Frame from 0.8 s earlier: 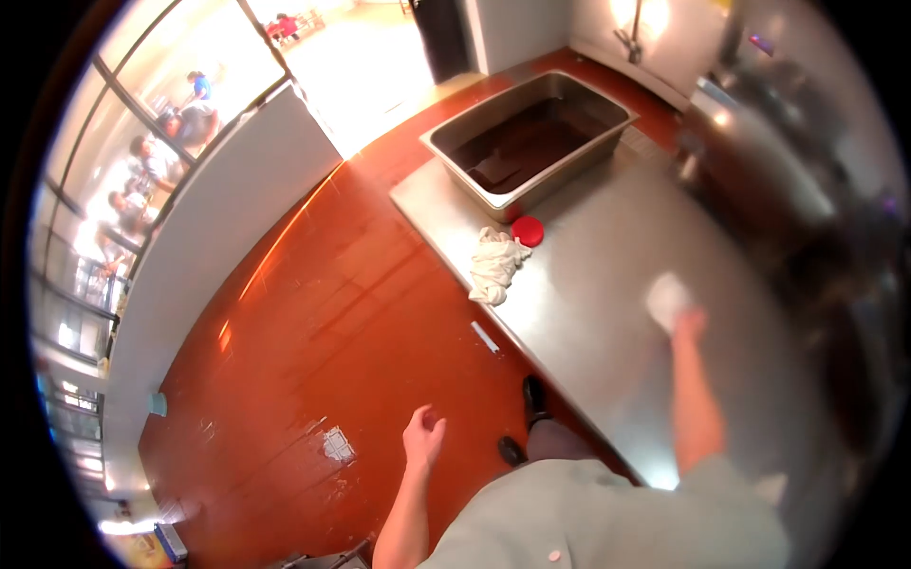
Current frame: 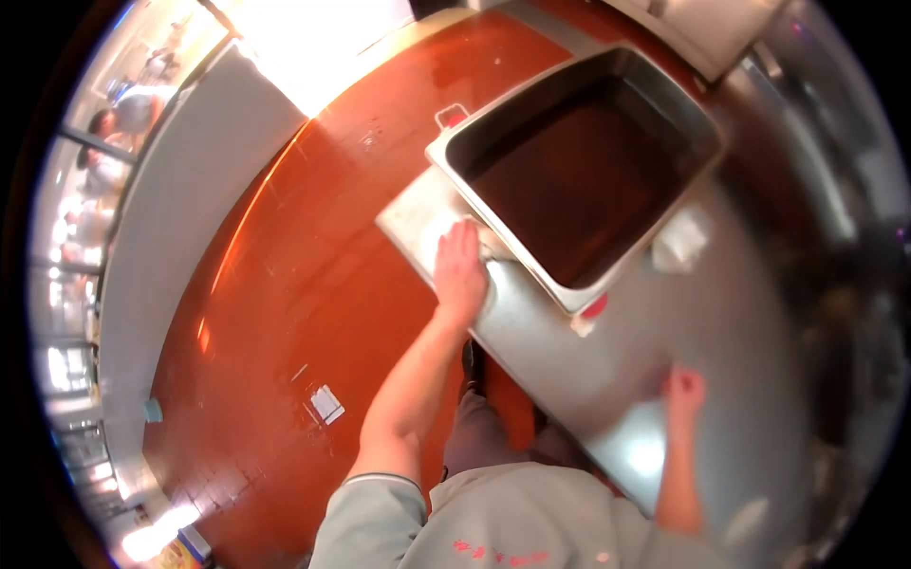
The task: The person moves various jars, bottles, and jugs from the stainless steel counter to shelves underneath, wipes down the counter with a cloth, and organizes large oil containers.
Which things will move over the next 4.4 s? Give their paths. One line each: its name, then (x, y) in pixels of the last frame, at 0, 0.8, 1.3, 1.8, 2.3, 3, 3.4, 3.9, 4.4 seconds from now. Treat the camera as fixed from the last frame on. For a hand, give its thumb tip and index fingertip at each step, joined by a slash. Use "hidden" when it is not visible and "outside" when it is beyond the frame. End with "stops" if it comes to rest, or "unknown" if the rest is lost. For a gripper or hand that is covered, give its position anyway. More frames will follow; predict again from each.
crumpled white cloth: (481, 239) (532, 319) (680, 380) (661, 358) (663, 357) hidden hidden hidden hidden
long cream rag: (746, 521) (746, 521) (746, 521) (741, 525) (738, 477) (655, 364) (665, 368) stops
left hand: (473, 257)/(472, 226) (524, 340)/(533, 324) (661, 395)/(675, 370) (635, 385)/(651, 372) (636, 387)/(653, 371) (313, 408)/(316, 409) (292, 369)/(294, 368) (260, 287)/(262, 289) (263, 151)/(266, 149)
right hand: (676, 374)/(678, 375) (636, 412)/(635, 411) (703, 515)/(707, 519) (736, 513)/(740, 522) (721, 457)/(726, 461) (591, 334)/(603, 325) (361, 233)/(366, 230) (321, 124)/(328, 124) (416, 128)/(408, 130)

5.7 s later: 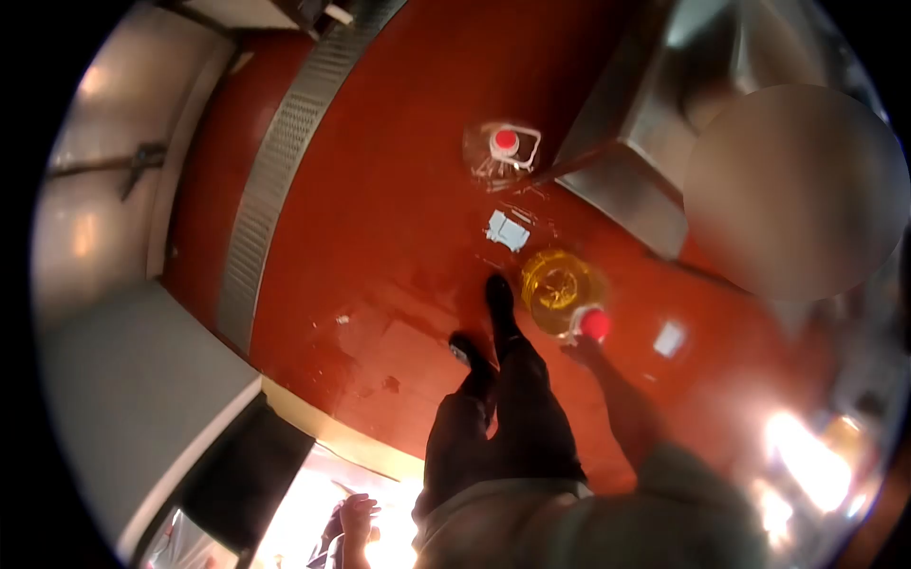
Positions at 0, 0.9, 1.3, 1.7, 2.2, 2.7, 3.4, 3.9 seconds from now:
large jug of yellow oil: (564, 294) (443, 187) (368, 44) outside (615, 47) (599, 96) (626, 84) (634, 88)
left hand: (370, 501)/(368, 494) (207, 276)/(213, 276) (155, 84)/(158, 81) (202, 149)/(206, 153) (237, 18)/(238, 24) outside (633, 85)/(632, 66) (597, 60)/(598, 64)
right hand: (560, 345)/(570, 335) (433, 204)/(452, 213) (373, 29)/(375, 39) outside (630, 40)/(641, 48) (654, 131)/(663, 128) (665, 104)/(673, 109) (581, 60)/(595, 69)

